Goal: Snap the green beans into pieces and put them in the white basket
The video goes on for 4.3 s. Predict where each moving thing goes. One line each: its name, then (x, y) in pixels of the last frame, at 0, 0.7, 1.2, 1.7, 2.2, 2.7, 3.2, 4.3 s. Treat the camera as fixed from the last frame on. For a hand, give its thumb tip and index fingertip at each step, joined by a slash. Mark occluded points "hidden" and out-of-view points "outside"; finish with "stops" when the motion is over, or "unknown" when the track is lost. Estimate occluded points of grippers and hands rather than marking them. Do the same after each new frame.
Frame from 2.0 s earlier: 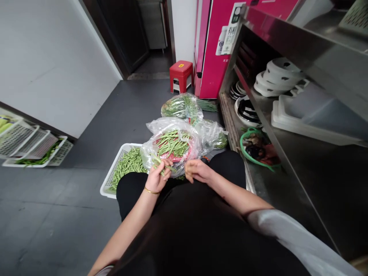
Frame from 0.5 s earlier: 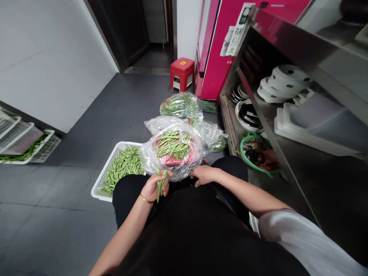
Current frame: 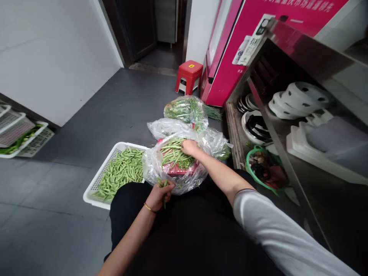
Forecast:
bunch of green bean pieces: (164, 188) (166, 190) (156, 189) (169, 198) (171, 202) (175, 205) (171, 195) (173, 178)
green bean: hidden (167, 166) (160, 176) (178, 193) (189, 177) (191, 183) (183, 192) hidden
left hand: (174, 185)/(172, 186) (173, 174)/(171, 176) (156, 171)/(159, 173) (178, 190)/(181, 187) (177, 189)/(175, 194) (187, 198)/(183, 198) (186, 196)/(182, 190) (180, 171)/(178, 168)
right hand: (181, 149)/(183, 148) (181, 174)/(179, 168) (192, 193)/(189, 191) (196, 200)/(191, 193) (189, 181)/(189, 180) (184, 198)/(188, 199) (176, 215)/(182, 216) (176, 155)/(177, 156)

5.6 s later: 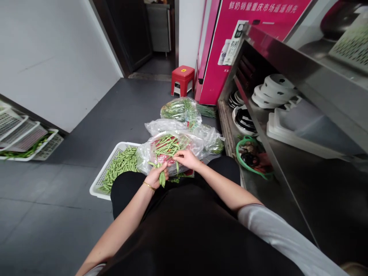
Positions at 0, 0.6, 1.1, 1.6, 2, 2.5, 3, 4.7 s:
bunch of green bean pieces: (161, 175) (157, 170) (159, 180) (163, 184) (161, 176) (156, 179) (156, 180) (167, 166)
green bean: (171, 156) (152, 162) (163, 162) (168, 166) (172, 176) (164, 177) hidden hidden
left hand: (169, 164)/(170, 165) (162, 160)/(161, 164) (169, 177)/(172, 173) (171, 191)/(172, 190) (167, 180)/(164, 180) (167, 175)/(168, 174) (167, 182)/(167, 180) (173, 156)/(169, 157)
right hand: (173, 157)/(172, 158) (168, 168)/(172, 174) (172, 183)/(172, 178) (167, 177)/(174, 175) (174, 185)/(176, 189) (167, 173)/(175, 173) (175, 171)/(173, 167) (169, 171)/(175, 176)

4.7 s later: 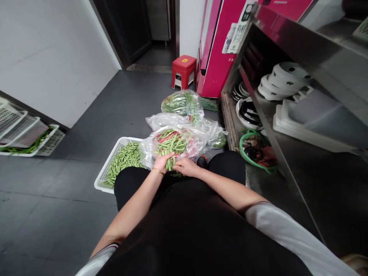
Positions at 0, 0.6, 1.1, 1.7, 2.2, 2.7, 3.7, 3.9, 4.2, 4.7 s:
bunch of green bean pieces: (169, 161) (166, 168) (165, 172) (161, 166) (159, 165) (167, 167) (169, 171) (164, 168) stops
green bean: (172, 160) (170, 169) (177, 171) hidden hidden hidden hidden hidden hidden hidden
green bean: hidden hidden hidden hidden (173, 143) (169, 149) (176, 153) (176, 161) (171, 163) (172, 161)
left hand: (175, 151)/(171, 152) (175, 164)/(173, 158) (176, 171)/(176, 172) (168, 161)/(168, 159) (165, 159)/(164, 158) (173, 159)/(170, 156) (177, 175)/(175, 170) (172, 171)/(170, 168) (174, 167)/(171, 163) (176, 171)/(174, 166)
right hand: (172, 166)/(178, 171) (172, 167)/(173, 167) (178, 173)/(181, 175) (174, 168)/(177, 171) (180, 147)/(180, 146) (179, 168)/(183, 172) (173, 165)/(180, 168) (178, 173)/(183, 177) (172, 172)/(177, 173) (172, 158)/(175, 165)

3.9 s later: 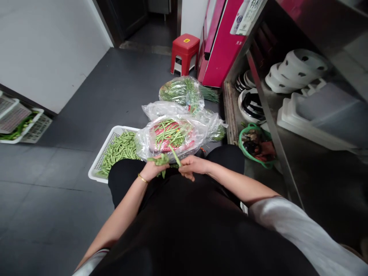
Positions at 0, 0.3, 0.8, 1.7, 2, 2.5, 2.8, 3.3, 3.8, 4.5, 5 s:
bunch of green bean pieces: hidden hidden hidden hidden hidden hidden hidden (167, 175) (165, 166) (162, 153) (170, 168)
green bean: hidden hidden hidden hidden (169, 130) (152, 139) (172, 148) (181, 144) (171, 156) hidden hidden
right hand: (177, 168)/(183, 172) (170, 166)/(176, 167) (171, 152)/(174, 159) (166, 142)/(168, 140) (178, 126)/(176, 124) (182, 151)/(178, 153) (188, 171)/(188, 169) (176, 156)/(178, 157) (169, 160)/(174, 164) (169, 149)/(169, 150) (174, 148)/(177, 151)

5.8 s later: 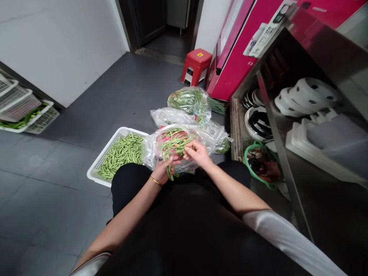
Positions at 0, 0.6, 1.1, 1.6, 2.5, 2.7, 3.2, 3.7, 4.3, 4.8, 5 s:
bunch of green bean pieces: (169, 169) (171, 178) (169, 185) (170, 173) (164, 189) (160, 169) (166, 170) (171, 174) (174, 177) (170, 174) (173, 176)
green bean: (178, 148) (180, 163) (182, 171) (175, 176) (174, 186) hidden hidden hidden hidden hidden hidden
green bean: hidden hidden hidden hidden hidden hidden (176, 140) (172, 159) (189, 158) (176, 180) (173, 189)
left hand: (174, 157)/(177, 159) (177, 174)/(181, 174) (176, 184)/(179, 189) (179, 170)/(174, 170) (171, 185)/(173, 187) (163, 171)/(167, 169) (173, 158)/(178, 160) (182, 165)/(181, 166) (185, 179)/(182, 178) (182, 173)/(176, 173) (182, 182)/(176, 181)
right hand: (184, 148)/(184, 150) (181, 167)/(181, 168) (178, 173)/(178, 175) (172, 183)/(173, 181) (178, 183)/(182, 189) (179, 161)/(177, 160) (183, 143)/(182, 144) (187, 179)/(191, 184) (183, 168)/(186, 171) (176, 182)/(182, 181) (183, 184)/(186, 183)

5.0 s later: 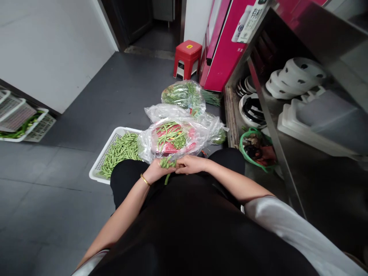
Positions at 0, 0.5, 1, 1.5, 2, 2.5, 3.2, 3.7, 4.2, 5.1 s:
bunch of green bean pieces: (167, 166) (163, 167) (151, 159) (164, 158) (160, 164) (164, 163) (162, 158) (165, 161) (153, 163) (163, 168)
green bean: hidden hidden (162, 137) (169, 143) (166, 160) (173, 150) (170, 168) hidden hidden hidden
green bean: hidden hidden hidden hidden hidden hidden hidden hidden (161, 139) (161, 147)
left hand: (176, 170)/(171, 170) (172, 167)/(169, 168) (159, 157)/(157, 159) (172, 153)/(172, 154) (167, 155)/(164, 158) (176, 165)/(171, 164) (174, 160)/(169, 158) (175, 167)/(172, 161) (157, 157)/(158, 157) (169, 158)/(168, 158)
right hand: (177, 172)/(180, 171) (170, 159)/(174, 163) (163, 136)/(168, 137) (171, 143)/(173, 146) (169, 168)/(172, 171) (171, 157)/(177, 159) (170, 178)/(178, 176) (169, 157)/(174, 162) (161, 140)/(165, 140) (181, 155)/(183, 158)

